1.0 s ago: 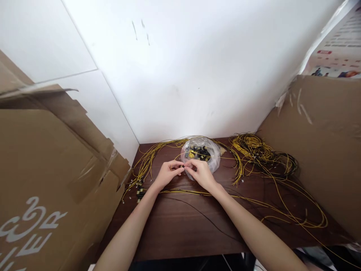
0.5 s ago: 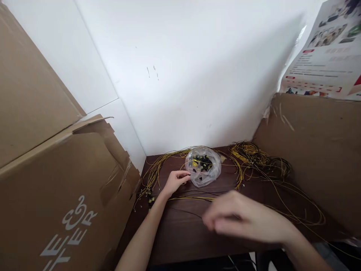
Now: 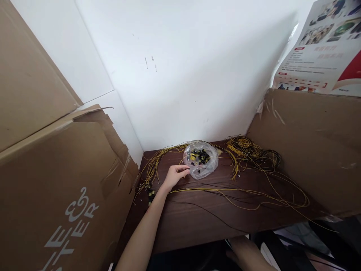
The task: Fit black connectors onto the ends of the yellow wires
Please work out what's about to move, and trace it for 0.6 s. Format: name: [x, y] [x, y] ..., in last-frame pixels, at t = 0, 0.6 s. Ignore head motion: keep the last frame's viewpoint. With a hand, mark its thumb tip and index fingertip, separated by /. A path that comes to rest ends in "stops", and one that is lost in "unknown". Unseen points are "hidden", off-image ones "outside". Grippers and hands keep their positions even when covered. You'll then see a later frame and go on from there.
right hand: [234, 250]/[225, 237] [221, 258]/[222, 260]

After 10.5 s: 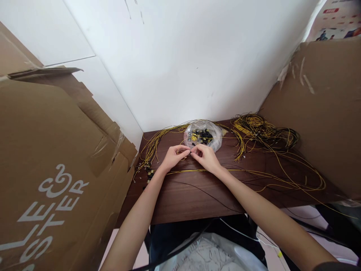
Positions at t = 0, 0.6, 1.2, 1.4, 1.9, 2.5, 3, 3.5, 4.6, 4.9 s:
yellow wire: [182, 142] [183, 141] [184, 142] [187, 143] [187, 142] [189, 144] hidden hidden hidden hidden
left hand: [191, 152]/[191, 150] [180, 142]/[190, 146] [190, 154]/[192, 149] [191, 154]/[192, 149] [191, 155]/[192, 150] [191, 152]/[191, 151] stops
right hand: [192, 153]/[191, 153] [193, 153]/[192, 152] [193, 153]/[191, 153] [193, 153]/[191, 153] [192, 153]/[191, 153] [191, 153]/[191, 155] [191, 154]/[189, 144] [190, 154]/[188, 150] stops

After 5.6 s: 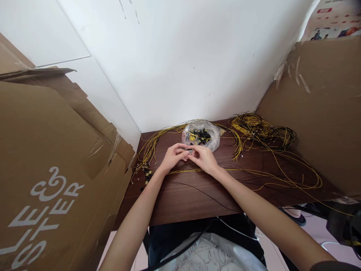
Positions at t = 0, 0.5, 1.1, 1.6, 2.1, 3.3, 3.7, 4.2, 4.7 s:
small black connector: [189, 150] [188, 150] [166, 143] [139, 165] [150, 174] hidden hidden hidden hidden
yellow wire: hidden hidden [194, 134] [229, 126] [222, 161] hidden hidden hidden hidden
left hand: [190, 153]/[188, 149] [189, 150]/[190, 150] [165, 144]/[168, 144] [138, 164]/[139, 162] [148, 175]/[148, 176] [161, 183]/[163, 182] [161, 183]/[162, 186] [162, 183]/[162, 187] [166, 187]/[163, 187]
right hand: [188, 155]/[186, 149] [187, 154]/[186, 148] [219, 126]/[218, 119] unknown

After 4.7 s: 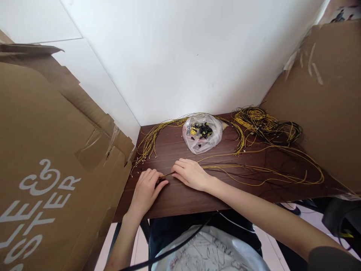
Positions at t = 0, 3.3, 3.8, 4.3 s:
bunch of yellow and black wires with connectors: [228, 166] [252, 167] [249, 166] [240, 169]
left hand: [166, 181]/[163, 181] [155, 179]/[155, 187] [155, 179]/[154, 187] [155, 180]/[156, 180]

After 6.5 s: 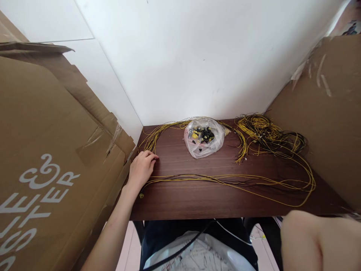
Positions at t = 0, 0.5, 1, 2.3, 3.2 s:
yellow wire: hidden hidden [156, 144] [164, 143] [168, 148]
left hand: [154, 159]/[158, 159] [155, 159]/[158, 159] [156, 158]/[160, 157] [168, 152]/[166, 148] [165, 145]/[169, 137]

